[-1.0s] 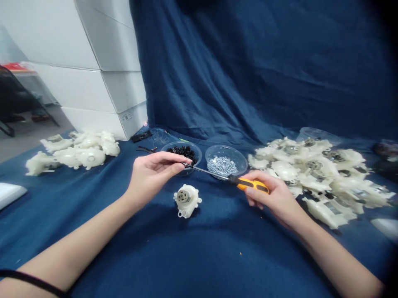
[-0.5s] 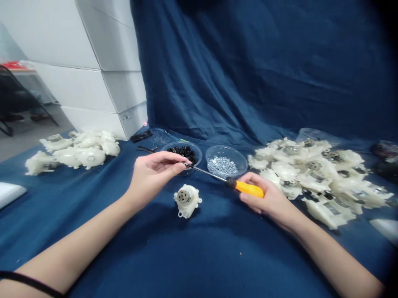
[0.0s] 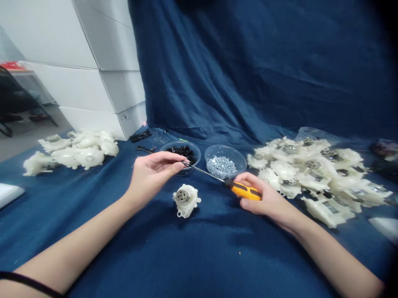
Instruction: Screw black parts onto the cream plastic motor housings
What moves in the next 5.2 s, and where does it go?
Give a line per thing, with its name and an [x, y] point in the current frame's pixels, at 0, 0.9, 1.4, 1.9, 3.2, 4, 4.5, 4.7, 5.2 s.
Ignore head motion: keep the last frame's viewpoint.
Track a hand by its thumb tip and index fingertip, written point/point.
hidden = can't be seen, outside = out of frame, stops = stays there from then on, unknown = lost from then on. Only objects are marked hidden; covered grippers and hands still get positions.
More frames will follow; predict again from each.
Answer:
orange and black screwdriver: [229, 184] [232, 184] [232, 182] [233, 183] [235, 187] [232, 190] [233, 190] [245, 177] [228, 182]
small black part with screw: [186, 163] [189, 168] [189, 168] [189, 167] [191, 172] [191, 171] [190, 172] [189, 176] [198, 193]
left hand: [185, 167]/[185, 161] [187, 171]/[189, 165] [187, 171]/[189, 165] [187, 173]/[189, 166] [189, 176]/[192, 171] [189, 174]/[192, 169] [191, 175]/[194, 172] [193, 182]/[193, 171] [200, 202]/[189, 185]
right hand: [238, 197]/[236, 188] [241, 184]/[239, 198] [239, 188]/[241, 191] [238, 193]/[240, 186] [242, 183]/[242, 197] [236, 202]/[237, 192] [241, 195]/[237, 194] [236, 193]/[234, 185] [197, 200]/[197, 190]

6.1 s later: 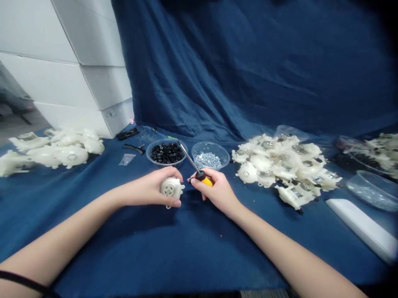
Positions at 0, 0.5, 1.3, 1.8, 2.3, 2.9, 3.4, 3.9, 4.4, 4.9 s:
orange and black screwdriver: [199, 174] [198, 175] [200, 178] [203, 172] [203, 175] [199, 176] [199, 176] [196, 179] [196, 175] [216, 179]
cream plastic motor housing: [172, 190] [175, 196] [175, 191] [175, 196] [177, 194] [177, 188] [178, 190] [180, 193] [179, 191] [169, 179]
small black part with screw: [190, 180] [188, 182] [187, 182] [189, 180] [189, 182] [189, 182] [189, 181] [187, 182] [185, 178] [169, 164]
left hand: [182, 205]/[182, 185] [181, 183]/[188, 182] [187, 197]/[188, 178] [183, 180]/[190, 180] [182, 177]/[189, 176] [188, 193]/[187, 180] [187, 189]/[188, 183] [186, 182]/[188, 183] [185, 174]/[185, 180] [167, 163]/[173, 165]
right hand: [191, 181]/[192, 181] [191, 183]/[187, 181] [189, 187]/[188, 183] [191, 182]/[190, 179] [191, 185]/[189, 182] [190, 185]/[190, 176] [190, 187]/[190, 179] [189, 188]/[186, 180] [189, 183]/[189, 173] [220, 185]/[214, 173]

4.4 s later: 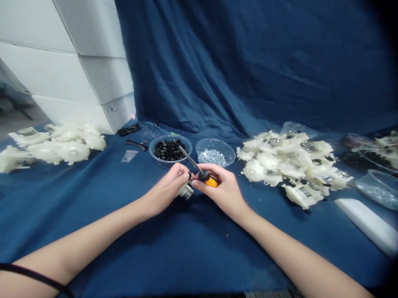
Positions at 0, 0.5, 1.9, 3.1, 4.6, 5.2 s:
orange and black screwdriver: [202, 173] [223, 177] [222, 182] [224, 180] [218, 181] [222, 179]
cream plastic motor housing: [185, 190] [174, 178] [175, 176] [177, 178] [172, 177] [175, 178]
small black part with screw: [190, 176] [173, 162] [174, 164] [176, 165] [169, 160] [173, 162]
left hand: [190, 172]/[190, 178] [172, 161]/[178, 163] [172, 164]/[173, 164] [175, 163]/[177, 166] [169, 160]/[173, 163] [171, 160]/[175, 163]
right hand: [194, 182]/[195, 171] [227, 184]/[221, 171] [228, 187]/[221, 175] [228, 186]/[224, 176] [226, 190]/[224, 179] [228, 186]/[228, 178]

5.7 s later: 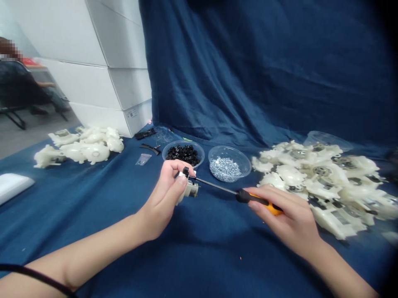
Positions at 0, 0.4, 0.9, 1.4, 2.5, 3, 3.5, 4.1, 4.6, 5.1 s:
orange and black screwdriver: [241, 195] [241, 191] [240, 199] [244, 203] [241, 198] [243, 196] [241, 196] [243, 195] [247, 210] [233, 200]
small black part with screw: [186, 172] [188, 171] [189, 173] [191, 177] [190, 173] [190, 172] [190, 172] [191, 172] [194, 180] [192, 167]
left hand: [185, 175]/[188, 174] [187, 171]/[190, 172] [189, 175]/[192, 175] [188, 182]/[192, 179] [194, 191]/[197, 169] [193, 180]/[199, 173] [192, 178]/[199, 173] [199, 187]/[200, 173] [199, 198]/[204, 181] [188, 165]/[201, 161]
right hand: [251, 202]/[245, 194] [248, 203]/[245, 190] [245, 203]/[243, 204] [247, 200]/[247, 212] [243, 204]/[241, 196] [246, 201]/[242, 191] [244, 203]/[240, 195] [247, 201]/[242, 195] [249, 201]/[245, 226] [240, 207]/[237, 199]

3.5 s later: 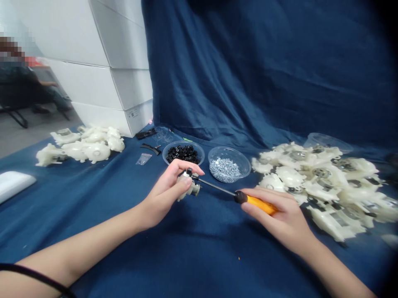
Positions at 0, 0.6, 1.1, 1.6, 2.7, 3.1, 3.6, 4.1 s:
orange and black screwdriver: [239, 196] [242, 196] [245, 210] [232, 200] [235, 203] [234, 202] [234, 202] [250, 190]
cream plastic motor housing: [188, 186] [187, 184] [189, 189] [185, 185] [182, 216] [181, 214] [192, 190] [189, 181]
small black part with screw: [190, 172] [191, 172] [193, 180] [191, 167] [203, 210] [205, 206] [197, 167] [188, 164]
left hand: [191, 178]/[198, 173] [199, 187]/[200, 173] [198, 197]/[203, 181] [188, 165]/[201, 162] [200, 195]/[201, 201] [199, 193]/[201, 197] [195, 171]/[202, 168] [199, 178]/[197, 168]
right hand: [243, 203]/[239, 196] [246, 202]/[241, 195] [248, 202]/[243, 226] [239, 208]/[236, 199] [206, 207]/[204, 214] [210, 197]/[204, 197] [246, 207]/[247, 206] [259, 201]/[253, 186]

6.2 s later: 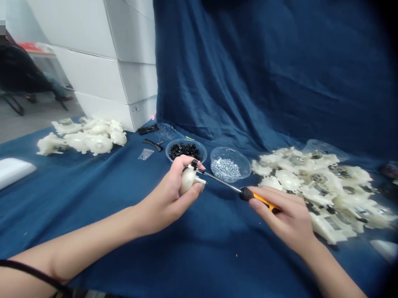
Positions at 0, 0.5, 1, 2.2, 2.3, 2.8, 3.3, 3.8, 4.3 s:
orange and black screwdriver: [246, 194] [247, 196] [247, 202] hidden hidden [246, 199] [237, 200] [255, 193] [253, 195]
cream plastic motor housing: [191, 180] [191, 182] [191, 183] [189, 204] [189, 204] [188, 208] [197, 175] [196, 182] [195, 181]
small black part with screw: [195, 165] [196, 167] [198, 169] [210, 195] [210, 196] [211, 204] [205, 184] [201, 166] [198, 164]
left hand: [202, 187]/[203, 168] [201, 191]/[203, 167] [202, 194]/[206, 166] [201, 184]/[205, 194] [201, 185]/[206, 196] [201, 190]/[208, 196] [196, 160]/[206, 161] [207, 182]/[208, 168] [206, 182]/[207, 169]
right hand: [253, 200]/[248, 192] [253, 203]/[250, 193] [252, 201]/[248, 218] [208, 205]/[209, 196] [209, 206]/[209, 197] [213, 199]/[208, 203] [244, 207]/[244, 202] [262, 201]/[257, 187] [261, 201]/[257, 187]

